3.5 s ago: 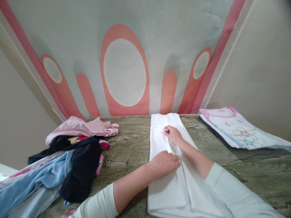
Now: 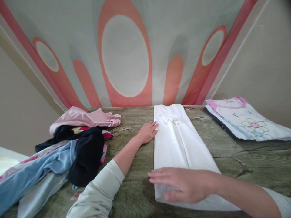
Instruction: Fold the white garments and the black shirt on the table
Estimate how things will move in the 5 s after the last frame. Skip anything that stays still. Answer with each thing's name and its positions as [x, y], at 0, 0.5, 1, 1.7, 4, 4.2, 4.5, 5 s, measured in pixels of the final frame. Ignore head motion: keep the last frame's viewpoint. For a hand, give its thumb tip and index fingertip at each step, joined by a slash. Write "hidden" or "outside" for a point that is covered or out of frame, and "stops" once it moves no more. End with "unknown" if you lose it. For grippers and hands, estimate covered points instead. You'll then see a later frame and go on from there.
white garment: [181, 150] [181, 150] [180, 152] [178, 143] [181, 141] [178, 127] [179, 139] [179, 140]
right hand: [167, 198]/[149, 178] [179, 210]/[157, 194] [168, 131]/[168, 123] [169, 124]/[168, 118] [192, 152]/[186, 144] [193, 158]/[190, 151] [197, 176]/[194, 164] [203, 169]/[197, 165]

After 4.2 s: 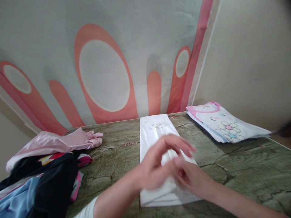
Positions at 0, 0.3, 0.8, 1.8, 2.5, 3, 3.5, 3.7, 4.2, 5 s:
white garment: [159, 142] [164, 154] [165, 154] [163, 150] [164, 157] [165, 155] [165, 159] [164, 156] stops
left hand: [166, 139]/[172, 139] [149, 120]/[148, 118] [151, 121]/[147, 123] [153, 110]/[154, 108] [157, 119]/[159, 117] [174, 133]/[175, 127] [170, 145]/[173, 137] [162, 175]/[166, 158] [170, 194]/[168, 184] [170, 186]/[169, 184]
right hand: [177, 176]/[174, 168] [184, 197]/[180, 183] [189, 187]/[182, 183] [193, 177]/[191, 175] [185, 150]/[178, 145] [185, 155]/[177, 143] [207, 189]/[190, 172] [206, 203]/[188, 177] [203, 203]/[195, 195] [180, 180]/[181, 182]

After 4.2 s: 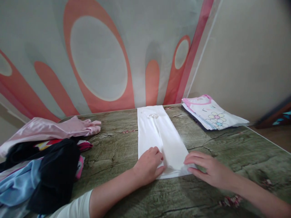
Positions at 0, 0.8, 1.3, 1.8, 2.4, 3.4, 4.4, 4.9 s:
white garment: [159, 139] [159, 140] [160, 139] [159, 139] [159, 139] [160, 143] [159, 149] [158, 144]
left hand: [165, 169]/[163, 162] [165, 163]/[164, 162] [155, 156]/[157, 155] [168, 179]/[172, 160] [163, 171]/[166, 155] [151, 160]/[153, 146] [157, 168]/[155, 150] [150, 138]/[146, 129]
right hand: [191, 172]/[185, 168] [174, 158]/[174, 159] [173, 168]/[170, 166] [176, 157]/[169, 151] [167, 156]/[159, 144] [170, 148]/[165, 134] [170, 158]/[164, 143] [160, 126]/[160, 118]

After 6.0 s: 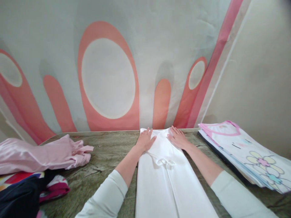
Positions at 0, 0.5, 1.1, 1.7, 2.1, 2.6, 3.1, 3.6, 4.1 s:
white garment: [167, 173] [168, 174] [167, 171] [168, 173] [169, 176] [171, 188] [176, 211] outside outside
left hand: [156, 137]/[153, 130] [151, 138]/[146, 131] [142, 129]/[139, 130] [142, 129]/[141, 125] [162, 145]/[159, 137] [164, 158]/[165, 151] [162, 185]/[162, 165] outside/[177, 198] outside
right hand: [169, 135]/[170, 128] [167, 137]/[169, 131] [168, 136]/[169, 129] [168, 137]/[169, 130] [166, 140]/[167, 132] [166, 161]/[162, 146] [180, 191]/[174, 163] outside/[173, 190] outside

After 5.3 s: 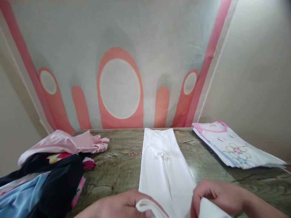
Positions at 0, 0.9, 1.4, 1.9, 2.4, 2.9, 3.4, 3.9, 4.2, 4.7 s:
white garment: [165, 173] [163, 150] [163, 148] [165, 149] [163, 149] [163, 148] [160, 148] [154, 142] stops
left hand: [155, 213]/outside [153, 129]/[155, 130] [149, 125]/[151, 126] [151, 129]/[150, 126] [149, 132]/[149, 125] [173, 148]/[169, 140] [165, 153]/[169, 142] [162, 155]/[166, 149] [156, 166]/[166, 154] [160, 164]/[161, 164]
right hand: [200, 210]/outside [171, 134]/[170, 134] [170, 129]/[169, 130] [172, 131]/[173, 127] [171, 132]/[171, 128] [173, 131]/[171, 126] [175, 131]/[172, 128] [173, 135]/[173, 134] [174, 134]/[175, 135] [174, 132]/[176, 135]

